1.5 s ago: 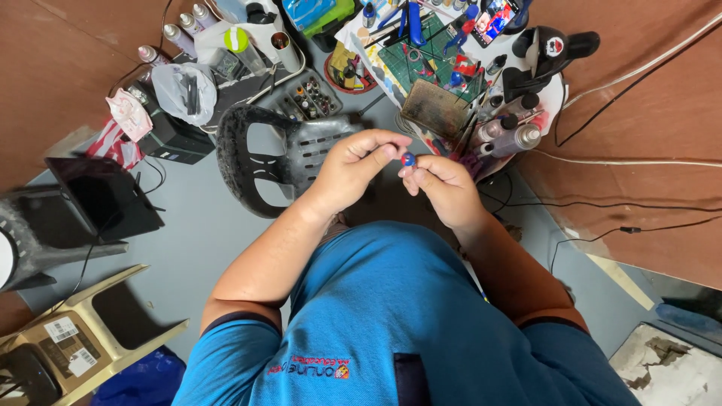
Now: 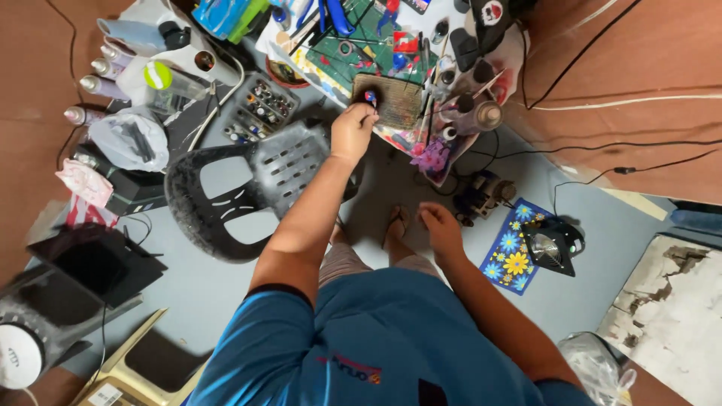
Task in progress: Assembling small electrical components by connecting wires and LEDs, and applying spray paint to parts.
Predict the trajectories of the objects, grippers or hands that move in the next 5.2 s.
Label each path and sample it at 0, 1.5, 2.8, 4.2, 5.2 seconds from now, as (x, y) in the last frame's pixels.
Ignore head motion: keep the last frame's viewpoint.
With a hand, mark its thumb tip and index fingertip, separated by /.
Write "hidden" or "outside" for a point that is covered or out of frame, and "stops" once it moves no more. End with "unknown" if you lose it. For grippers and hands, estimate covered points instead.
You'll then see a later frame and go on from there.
small blue and red painted part on a stick: (370, 98) (386, 105) stops
small blue and red painted part on a thin metal rod: hidden (327, 85) (309, 166) (318, 251) (334, 238)
left hand: (378, 118)/(373, 116) (327, 90)/(328, 93) (299, 196)/(299, 195) (313, 262)/(315, 250) (334, 250)/(338, 237)
right hand: (424, 213)/(421, 208) (442, 222)/(439, 218) (356, 195)/(356, 180) (338, 253)/(335, 240) (355, 228)/(347, 234)

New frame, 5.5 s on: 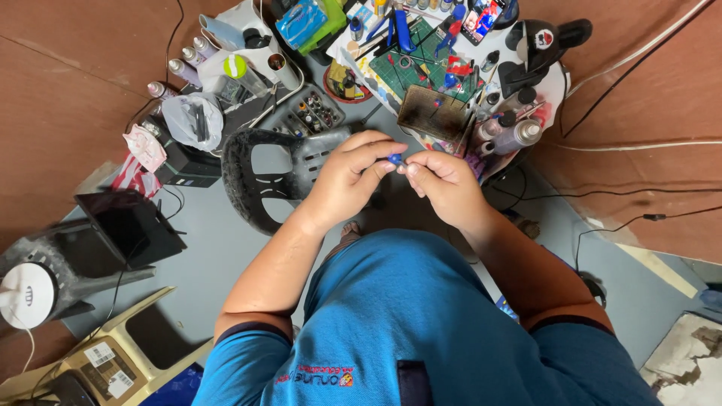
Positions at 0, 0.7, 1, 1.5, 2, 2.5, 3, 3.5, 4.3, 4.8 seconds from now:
small blue and red painted part on a thin metal rod: (396, 159) (400, 152) (396, 153) (401, 167) (401, 169) (405, 164) (405, 159) (407, 163) (403, 157) (362, 141)
piece of pink masking tape: hidden (402, 149) (398, 150) (408, 166) (407, 167) (412, 164) (415, 166) (417, 166) (411, 164) (483, 135)
left hand: (394, 160)/(404, 145) (398, 161)/(400, 144) (394, 157)/(399, 144) (402, 170)/(404, 153) (404, 170)/(405, 156) (408, 166)/(408, 153) (411, 165)/(410, 152) (412, 168)/(411, 155) (404, 161)/(408, 146) (360, 145)/(368, 132)
right hand: (412, 166)/(402, 168) (402, 162)/(403, 158) (398, 166)/(399, 160) (409, 167)/(410, 161) (410, 162)/(414, 163) (413, 165)/(420, 171) (417, 164)/(421, 169) (422, 156)/(424, 161) (407, 155)/(412, 162) (484, 134)/(485, 137)

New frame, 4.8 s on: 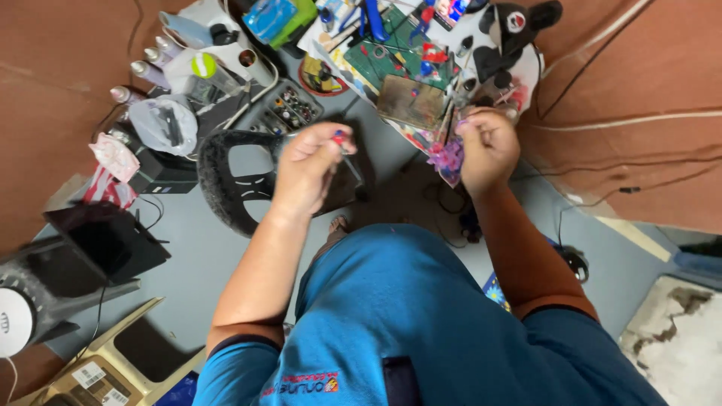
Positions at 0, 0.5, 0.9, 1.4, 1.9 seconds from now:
small blue and red painted part on a thin metal rod: (340, 136) (314, 125) (318, 131) (359, 117) (381, 113)
piece of pink masking tape: (463, 122) (450, 156) hidden hidden hidden
left hand: (338, 140)/(346, 127) (314, 129)/(324, 118) (318, 135)/(329, 120) (358, 123)/(357, 109) (382, 129)/(377, 114)
right hand: (464, 121)/(465, 124) (450, 154)/(454, 150) (452, 150)/(452, 150) (429, 144)/(425, 137) (385, 138)/(378, 140)

